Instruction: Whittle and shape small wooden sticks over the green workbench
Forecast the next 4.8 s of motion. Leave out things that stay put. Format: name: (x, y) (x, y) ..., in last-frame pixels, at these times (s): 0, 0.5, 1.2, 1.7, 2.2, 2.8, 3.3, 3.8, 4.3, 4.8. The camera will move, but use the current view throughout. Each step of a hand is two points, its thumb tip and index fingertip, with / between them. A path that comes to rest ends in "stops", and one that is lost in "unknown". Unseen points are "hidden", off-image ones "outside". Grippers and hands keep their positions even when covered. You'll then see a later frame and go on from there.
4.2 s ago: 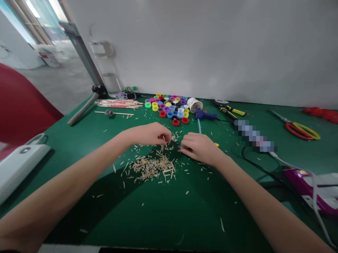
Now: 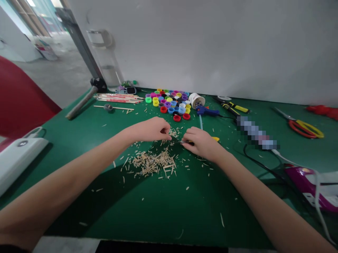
left hand: (173, 139)/(162, 139) (171, 140)/(165, 141) (173, 138)/(163, 139) (173, 139)/(166, 141) (171, 136)/(169, 139) (174, 136)/(170, 139) (171, 137)/(166, 141) (172, 130)/(168, 135) (174, 133)/(168, 138) (175, 136)/(164, 140)
right hand: (184, 143)/(187, 146) (182, 143)/(185, 144) (185, 141)/(188, 144) (182, 141)/(186, 142) (188, 142)/(190, 144) (187, 146)/(188, 147) (189, 139)/(190, 141) (190, 139)/(191, 140) (188, 140)/(191, 141) (186, 141)/(191, 142)

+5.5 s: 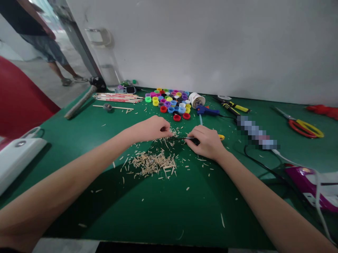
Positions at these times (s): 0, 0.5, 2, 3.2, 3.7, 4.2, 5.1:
left hand: (174, 135)/(160, 134) (173, 134)/(160, 135) (175, 135)/(162, 135) (174, 135)/(161, 137) (173, 134)/(159, 136) (173, 135)/(162, 139) (173, 135)/(166, 140)

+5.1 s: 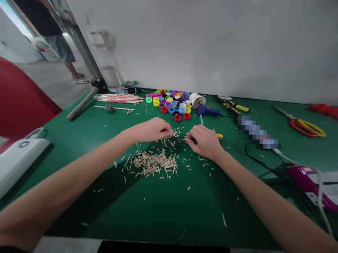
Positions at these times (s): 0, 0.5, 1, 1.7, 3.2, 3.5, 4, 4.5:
left hand: (174, 134)/(166, 140) (173, 135)/(168, 141) (174, 134)/(169, 140) (173, 133)/(172, 137) (172, 133)/(171, 133) stops

